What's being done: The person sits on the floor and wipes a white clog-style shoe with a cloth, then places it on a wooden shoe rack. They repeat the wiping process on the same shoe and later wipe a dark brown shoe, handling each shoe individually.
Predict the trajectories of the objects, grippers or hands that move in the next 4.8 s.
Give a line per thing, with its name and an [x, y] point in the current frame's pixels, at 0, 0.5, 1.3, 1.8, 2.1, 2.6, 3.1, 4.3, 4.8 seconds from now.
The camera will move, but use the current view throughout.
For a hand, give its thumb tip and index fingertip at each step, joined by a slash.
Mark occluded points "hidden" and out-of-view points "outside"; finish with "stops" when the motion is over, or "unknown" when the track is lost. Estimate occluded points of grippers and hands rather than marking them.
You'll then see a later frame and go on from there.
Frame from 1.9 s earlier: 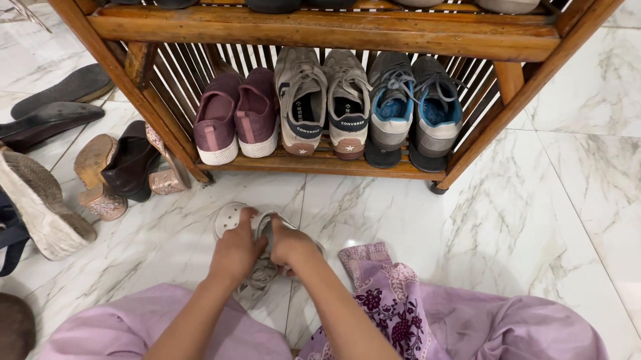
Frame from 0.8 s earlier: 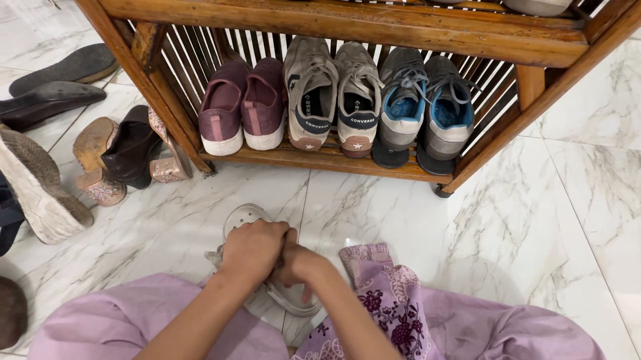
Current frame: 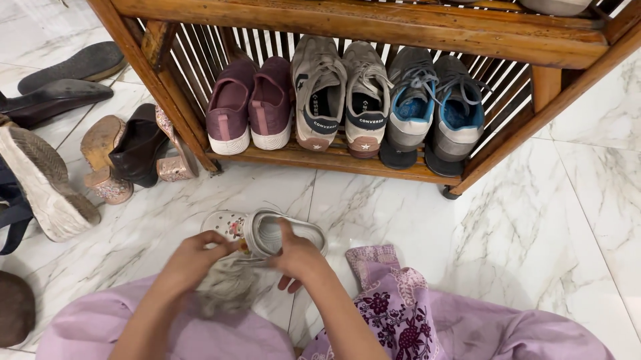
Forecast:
white clog with charms: [264, 234] [262, 226] [289, 244] [296, 242] [293, 242] [294, 249] [287, 257] [292, 259] [303, 260]
gray wiping cloth: [228, 285] [214, 263] [258, 194] [284, 195] [287, 194] [322, 212] [301, 206] [285, 197] [298, 199]
left hand: [227, 243]/[227, 248] [222, 223]/[214, 220] [265, 205]/[263, 191] [289, 215]/[297, 201] [286, 206]/[292, 190] [303, 218]/[310, 214] [276, 204]/[282, 191] [268, 215]/[260, 200] [299, 227]/[298, 209]
right hand: [270, 266]/[285, 219] [279, 238]/[272, 192] [268, 250]/[267, 225] [271, 247]/[269, 233] [269, 249]/[267, 232] [265, 248]/[266, 239] [268, 254]/[253, 235] [300, 226]/[314, 213] [315, 229]/[318, 201]

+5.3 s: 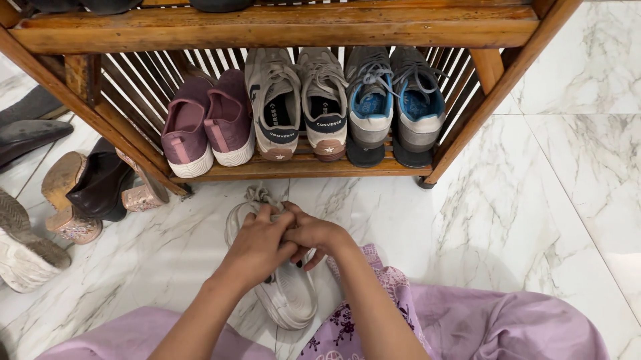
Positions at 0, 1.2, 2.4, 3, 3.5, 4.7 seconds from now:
white clog with charms: [278, 272] [283, 261] [281, 248] [283, 248] [287, 251] [285, 245]
gray wiping cloth: [256, 206] [259, 214] [241, 250] [253, 233] [242, 215] [285, 262]
left hand: [291, 248]/[293, 220] [263, 253]/[261, 219] [274, 268]/[265, 253] [278, 255]/[273, 227] [253, 236]/[248, 217] [294, 276]/[289, 250]
right hand: [284, 239]/[288, 203] [269, 238]/[290, 210] [270, 228]/[290, 210] [277, 216]/[301, 206] [284, 215]/[301, 203] [285, 214]/[301, 199]

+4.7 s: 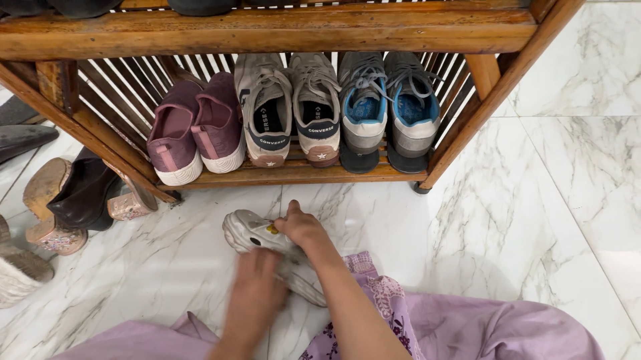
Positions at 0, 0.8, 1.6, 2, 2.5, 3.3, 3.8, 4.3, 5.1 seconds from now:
white clog with charms: [277, 255] [297, 275] [276, 287] [274, 289] [279, 289] [273, 304] [281, 263] [295, 170] [310, 191]
gray wiping cloth: [275, 275] [278, 267] [277, 319] [275, 258] [256, 280] [186, 284] outside hidden hidden
left hand: [285, 289]/[280, 262] [290, 277]/[290, 255] [246, 258]/[236, 242] [261, 236]/[252, 221] [259, 272]/[250, 250] [185, 260]/[163, 251] [190, 269]/[164, 252] [261, 210]/[224, 187] [268, 194]/[238, 162]
right hand: [277, 223]/[294, 207] [289, 233]/[298, 229] [270, 247]/[286, 231] [269, 247]/[287, 233] [278, 246]/[290, 234] [273, 265]/[285, 256] [257, 228]/[260, 223] [218, 168]/[221, 164] [230, 150]/[237, 154]

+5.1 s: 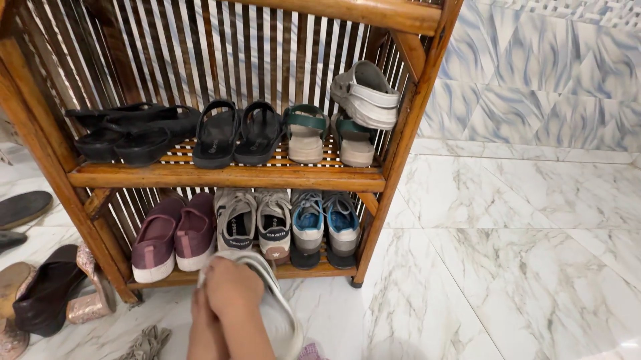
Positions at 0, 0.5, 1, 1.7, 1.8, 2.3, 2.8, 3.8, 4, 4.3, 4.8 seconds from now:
white clog with charms: [268, 298] [216, 271] [257, 158] [319, 92] [322, 101] [339, 95] [344, 92] [317, 103] hidden hidden hidden
gray wiping cloth: [146, 344] [146, 344] [146, 344] [146, 344] [146, 344] [146, 344] [146, 344] [146, 344] outside outside outside
left hand: [232, 303]/[210, 275] [193, 266]/[191, 225] [242, 141]/[243, 109] [311, 79]/[306, 69] [311, 83]/[302, 71] [344, 122]/[327, 75] [354, 118]/[350, 83] [139, 347]/[125, 315] outside outside [96, 353]/outside
right hand: [209, 266]/[213, 269] [253, 195]/[242, 190] [318, 131]/[332, 86] [414, 87]/[415, 65] [409, 91]/[413, 64] [419, 109]/[432, 91] [386, 133]/[393, 104] [175, 308]/[178, 263] [169, 354]/[165, 311] outside/[149, 330] outside/[126, 318]

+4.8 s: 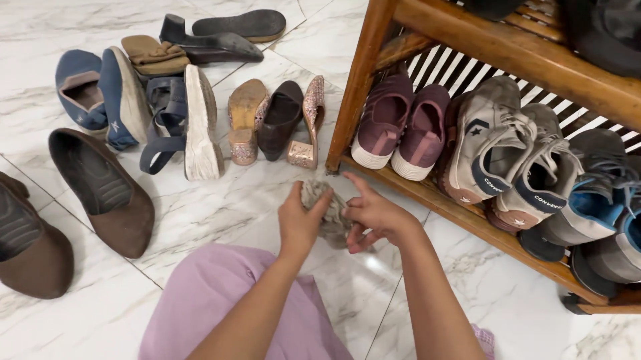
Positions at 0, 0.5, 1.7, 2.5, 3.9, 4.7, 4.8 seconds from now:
gray wiping cloth: [327, 210] [326, 204] [333, 217] [381, 233] [545, 252] [516, 247] [500, 231]
left hand: [333, 194]/[316, 191] [328, 197]/[334, 194] [330, 190]/[335, 181] [368, 215]/[377, 183] [534, 225]/[522, 209] [502, 216]/[491, 204] [493, 204]/[482, 193]
right hand: [344, 211]/[351, 173] [329, 204]/[361, 161] [327, 213]/[340, 184] [365, 207]/[378, 192] [516, 224]/[514, 214] [490, 216]/[492, 207] [475, 212]/[474, 197]

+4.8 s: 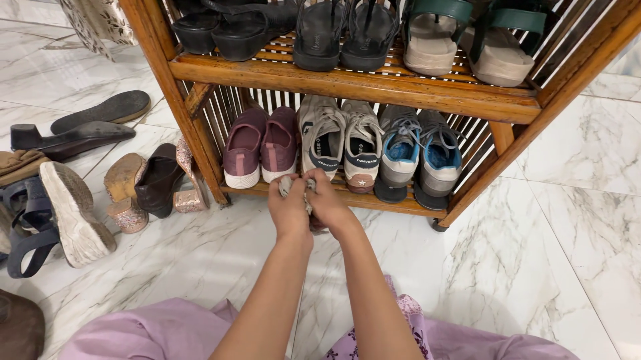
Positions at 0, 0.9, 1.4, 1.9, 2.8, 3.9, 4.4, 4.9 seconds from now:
gray wiping cloth: [301, 196] [171, 212] [134, 238] [171, 240] [301, 229] [87, 192] [55, 181] [57, 189]
dark brown heeled shoe: [158, 180] [158, 180] [153, 179] [144, 182] [278, 242] [319, 234] stops
left hand: [301, 181]/[295, 176] [126, 191]/[119, 183] [138, 218]/[128, 191] [142, 207]/[125, 194] [288, 262]/[270, 250] [48, 172]/[30, 158] [29, 153]/[3, 124] [50, 163]/[23, 125]
right hand: [307, 191]/[305, 181] [157, 190]/[165, 176] [119, 221]/[133, 208] [163, 217]/[174, 208] [310, 217]/[306, 211] [65, 170]/[68, 160] [49, 162]/[61, 152] [68, 168]/[78, 165]

